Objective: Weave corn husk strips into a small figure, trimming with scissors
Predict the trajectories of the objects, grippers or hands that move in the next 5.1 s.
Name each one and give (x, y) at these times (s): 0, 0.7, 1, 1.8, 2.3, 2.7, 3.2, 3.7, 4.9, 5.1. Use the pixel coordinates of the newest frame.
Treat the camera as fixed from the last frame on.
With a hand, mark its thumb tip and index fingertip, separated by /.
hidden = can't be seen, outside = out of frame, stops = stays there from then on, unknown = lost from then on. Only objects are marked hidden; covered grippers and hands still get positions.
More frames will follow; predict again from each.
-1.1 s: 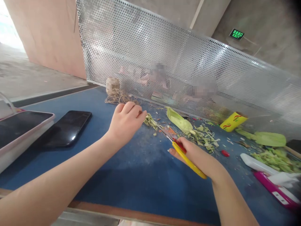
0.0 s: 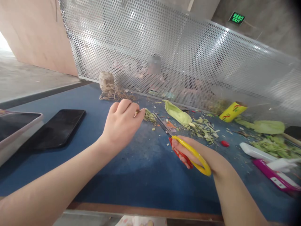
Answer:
scissors with red and yellow handles: (178, 143) (182, 133) (177, 131) (187, 125) (172, 136) (181, 130) (179, 134) (182, 138) (180, 146) (180, 146)
small woven corn husk figure: (147, 115) (151, 122) (158, 126) (152, 120) (156, 125) (160, 122) (141, 109) (141, 106) (148, 111) (148, 111)
left hand: (138, 114)/(143, 113) (142, 121)/(145, 120) (151, 128)/(153, 121) (144, 122)/(147, 119) (153, 123)/(152, 117) (163, 133)/(158, 124) (146, 111)/(144, 109) (142, 110)/(139, 107) (146, 115)/(143, 111) (146, 115)/(144, 110)
right hand: (172, 143)/(176, 152) (169, 131)/(172, 135) (166, 135)/(173, 126) (174, 127)/(185, 122) (159, 137)/(167, 130) (164, 131)/(171, 126) (170, 131)/(170, 138) (175, 133)/(173, 150) (169, 138)/(172, 155) (169, 139)/(174, 157)

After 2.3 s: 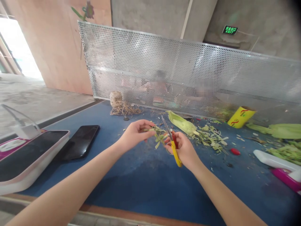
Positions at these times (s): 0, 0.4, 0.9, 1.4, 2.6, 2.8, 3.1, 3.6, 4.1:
scissors with red and yellow handles: (173, 144) (179, 139) (179, 143) (181, 146) (180, 154) (180, 154) (182, 155) (183, 156) (184, 156)
small woven corn husk figure: (159, 135) (163, 132) (146, 121) (145, 119) (151, 123) (151, 123) (152, 125) stops
left hand: (156, 133)/(155, 128) (166, 142)/(161, 134) (149, 123)/(148, 121) (146, 123)/(144, 121) (150, 127)/(147, 124) (149, 126)/(148, 123) (150, 127)/(148, 121) (151, 127)/(151, 122) (150, 126)/(151, 123)
right hand: (162, 146)/(170, 139) (166, 140)/(174, 136) (171, 140)/(173, 147) (176, 141)/(176, 158) (171, 147)/(176, 162) (172, 147)/(178, 164) (173, 148)/(177, 165) (173, 146)/(181, 167) (175, 145)/(181, 167)

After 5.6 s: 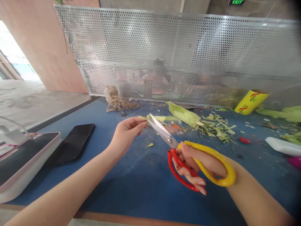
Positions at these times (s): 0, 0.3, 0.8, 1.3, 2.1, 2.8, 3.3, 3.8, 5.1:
scissors with red and yellow handles: (184, 154) (192, 151) (187, 155) (181, 145) (197, 147) (189, 153) (187, 156) stops
small woven corn husk figure: (150, 119) (151, 123) (147, 118) (151, 120) (160, 140) (161, 142) (164, 148) (163, 146) (163, 142)
left hand: (147, 124)/(147, 123) (148, 125)/(149, 121) (145, 122)/(142, 124) (149, 126)/(149, 118) (156, 142)/(150, 132) (155, 144)/(141, 106) (156, 149)/(141, 110) (155, 145)/(142, 110) (156, 145)/(148, 112)
right hand: (180, 144)/(183, 171) (190, 149)/(188, 162) (180, 150)/(185, 167) (177, 140)/(174, 155) (191, 150)/(195, 156) (180, 156)/(177, 157) (184, 161)/(178, 164) (181, 157)/(177, 165) (177, 153)/(181, 164)

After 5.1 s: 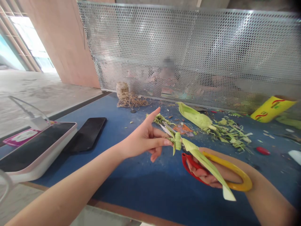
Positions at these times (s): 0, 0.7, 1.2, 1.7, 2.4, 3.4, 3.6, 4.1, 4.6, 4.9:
scissors with red and yellow handles: (201, 160) (202, 145) (202, 138) (197, 148) (197, 148) (198, 148) (196, 147) (195, 148) (194, 148) (198, 148)
small woven corn husk figure: (178, 141) (169, 128) (162, 118) (162, 123) (164, 125) (165, 122) (164, 123) (166, 124) (166, 125) (166, 126)
left hand: (171, 144)/(162, 109) (167, 132)/(165, 114) (162, 122)/(160, 118) (164, 126)/(160, 125) (164, 129)/(162, 128) (164, 127)/(162, 123) (165, 126)/(162, 126) (167, 129)/(164, 127) stops
right hand: (190, 154)/(192, 166) (192, 138)/(196, 154) (191, 134)/(193, 142) (186, 149)/(192, 150) (182, 150)/(192, 152) (187, 141)/(191, 152) (184, 145)/(189, 152) (182, 146)/(189, 153) (183, 144)/(189, 153) (182, 146)/(193, 153)

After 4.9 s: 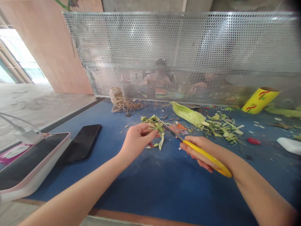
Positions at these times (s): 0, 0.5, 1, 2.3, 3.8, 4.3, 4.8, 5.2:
scissors with red and yellow handles: (191, 146) (191, 146) (186, 132) (205, 121) (242, 109) (208, 122) (198, 137) (196, 142)
small woven corn husk figure: (159, 128) (158, 128) (169, 137) (187, 124) hidden hidden hidden (171, 113)
left hand: (159, 132)/(157, 131) (158, 132)/(157, 130) (169, 144)/(166, 127) (157, 141)/(158, 143) unknown
right hand: (176, 145)/(188, 151) (177, 146)/(189, 150) (170, 137)/(178, 132) (191, 124)/(198, 122) (225, 108)/(240, 107) (199, 124)/(208, 122) (200, 138)/(202, 132) (196, 144)/(199, 139)

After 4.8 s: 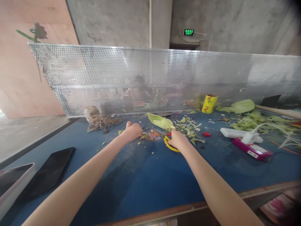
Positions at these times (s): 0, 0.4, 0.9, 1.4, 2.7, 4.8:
small woven corn husk figure: hidden (143, 125) (151, 133) (147, 136) (154, 133) hidden
right hand: (170, 142)/(171, 136) (166, 147)/(169, 143) (150, 135)/(152, 135) (150, 135)/(153, 134) (155, 127)/(156, 126) (175, 153)/(174, 152)

